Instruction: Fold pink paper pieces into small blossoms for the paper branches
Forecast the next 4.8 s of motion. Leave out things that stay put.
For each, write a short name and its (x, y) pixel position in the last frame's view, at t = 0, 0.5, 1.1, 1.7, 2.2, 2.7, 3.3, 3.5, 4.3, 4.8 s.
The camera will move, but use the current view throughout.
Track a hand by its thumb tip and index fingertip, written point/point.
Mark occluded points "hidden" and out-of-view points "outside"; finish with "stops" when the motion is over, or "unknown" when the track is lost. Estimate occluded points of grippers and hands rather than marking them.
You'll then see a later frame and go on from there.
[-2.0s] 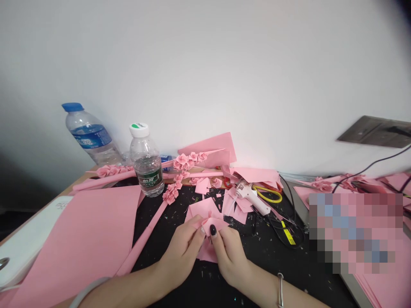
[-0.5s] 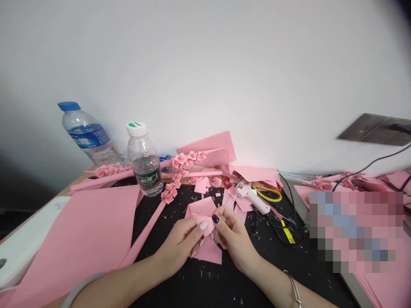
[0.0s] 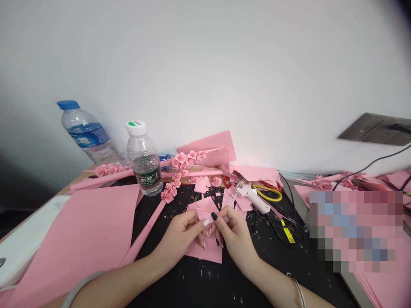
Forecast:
small folded pink paper: (208, 220) (207, 220) (211, 222) (207, 226) (204, 226) (204, 228) (206, 222) (206, 223) (208, 225) (208, 227)
left hand: (209, 220)/(208, 228) (209, 224)/(208, 234) (209, 223)/(208, 223) (207, 219)/(212, 222) (207, 217)/(207, 230) (207, 218)/(210, 226) (209, 221)/(207, 227) (211, 225)/(208, 229) (208, 221)/(207, 227) (208, 221)/(212, 213)
right hand: (215, 214)/(218, 225) (211, 218)/(213, 225) (214, 217)/(220, 229) (214, 217)/(218, 227) (213, 221)/(221, 238) (212, 222)/(222, 238) (214, 220)/(223, 236) (215, 221)/(223, 237) (215, 225)/(214, 236) (217, 228)/(210, 224)

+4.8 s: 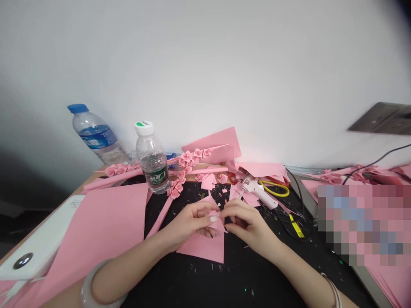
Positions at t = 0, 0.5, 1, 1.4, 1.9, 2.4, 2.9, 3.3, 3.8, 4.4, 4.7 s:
small folded pink paper: (217, 223) (219, 227) (220, 228) (221, 230) (222, 229) (220, 229) (220, 228) (220, 228) (221, 231) (221, 234) (218, 228)
left hand: (217, 217)/(220, 210) (221, 230)/(224, 222) (222, 232)/(224, 216) (221, 234)/(224, 217) (222, 228)/(225, 217) (222, 232)/(224, 213) (222, 233)/(224, 212) (222, 228)/(215, 229) (219, 222)/(220, 234) (220, 225)/(217, 237) (224, 234)/(222, 236)
right hand: (226, 224)/(220, 220) (220, 229)/(226, 231) (222, 222)/(227, 227) (220, 223)/(227, 228) (220, 221)/(229, 226) (223, 223)/(231, 231) (224, 221)/(226, 237) (223, 219)/(233, 234) (222, 220)/(234, 237) (221, 223)/(236, 238) (224, 222)/(234, 241)

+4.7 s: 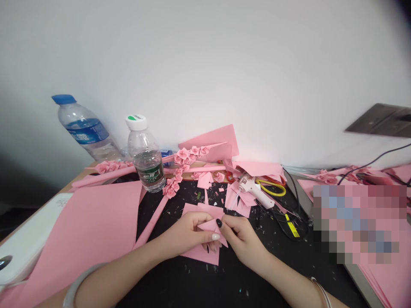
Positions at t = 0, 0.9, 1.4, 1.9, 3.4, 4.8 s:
small folded pink paper: (213, 228) (213, 228) (217, 232) (214, 222) (213, 221) (213, 217)
left hand: (220, 234)/(218, 237) (219, 237)/(222, 237) (218, 237)/(222, 247) (219, 226)/(215, 233) (218, 229)/(219, 231) (216, 222)/(217, 226)
right hand: (220, 221)/(230, 241) (222, 223)/(228, 241) (223, 220)/(231, 234) (219, 219)/(222, 222) (225, 220)/(219, 225) (227, 223)/(224, 216)

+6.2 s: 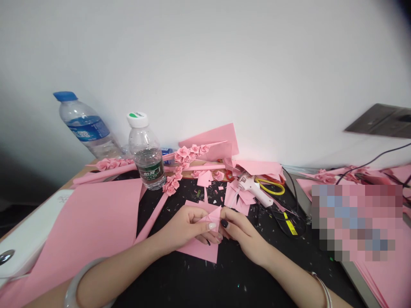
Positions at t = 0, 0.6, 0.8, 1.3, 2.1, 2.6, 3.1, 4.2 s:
small folded pink paper: (214, 219) (214, 222) (214, 224) (214, 224) (216, 228) (215, 229) (216, 219) (213, 221)
left hand: (218, 224)/(217, 232) (218, 228)/(218, 236) (218, 230)/(219, 237) (219, 231)/(218, 238) (217, 224)/(216, 237) (217, 223)/(220, 240) (211, 210)/(216, 220) (215, 217)/(216, 220)
right hand: (220, 223)/(220, 233) (218, 223)/(219, 234) (219, 220)/(221, 236) (220, 220)/(225, 237) (217, 224)/(222, 241) (220, 222)/(228, 239) (225, 220)/(225, 232) (224, 216)/(223, 215)

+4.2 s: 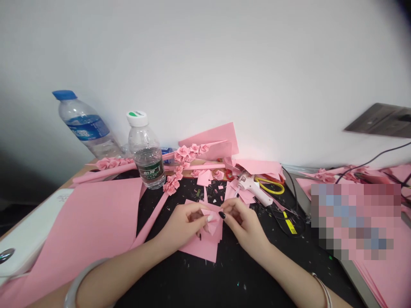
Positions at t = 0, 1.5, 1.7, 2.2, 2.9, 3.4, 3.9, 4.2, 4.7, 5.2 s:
small folded pink paper: (213, 220) (216, 228) (216, 228) (216, 227) (216, 226) (215, 225) (214, 225) (214, 219) (214, 210) (214, 215)
left hand: (215, 216)/(215, 219) (220, 230)/(222, 227) (220, 230)/(222, 227) (219, 229)/(216, 227) (218, 229)/(214, 229) (218, 229)/(214, 228) (220, 230)/(214, 224) (218, 219)/(212, 222) (212, 214)/(212, 202) (214, 215)/(216, 211)
right hand: (224, 215)/(222, 214) (219, 219)/(222, 225) (219, 218)/(222, 224) (219, 219)/(223, 223) (218, 213)/(224, 219) (220, 215)/(228, 230) (218, 219)/(227, 237) (222, 215)/(227, 229) (227, 212)/(220, 197) (223, 213)/(226, 223)

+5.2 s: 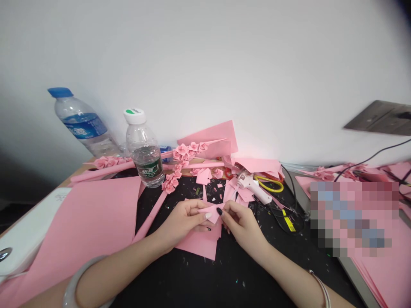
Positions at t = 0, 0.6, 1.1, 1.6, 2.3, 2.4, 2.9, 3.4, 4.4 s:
small folded pink paper: (213, 213) (213, 215) (211, 219) (209, 227) (210, 228) (210, 228) (211, 215) stops
left hand: (212, 213)/(215, 209) (213, 214)/(218, 213) (216, 222)/(213, 220) (219, 234)/(211, 224) (219, 239)/(213, 223) (220, 238)/(215, 221) (216, 220)/(218, 211) (212, 211)/(216, 212) (215, 220)/(217, 213)
right hand: (222, 211)/(225, 221) (219, 213)/(221, 225) (217, 216)/(219, 226) (218, 224)/(226, 235) (217, 223)/(231, 236) (216, 223)/(231, 236) (218, 213)/(217, 213) (224, 221)/(212, 215) (227, 217)/(216, 208)

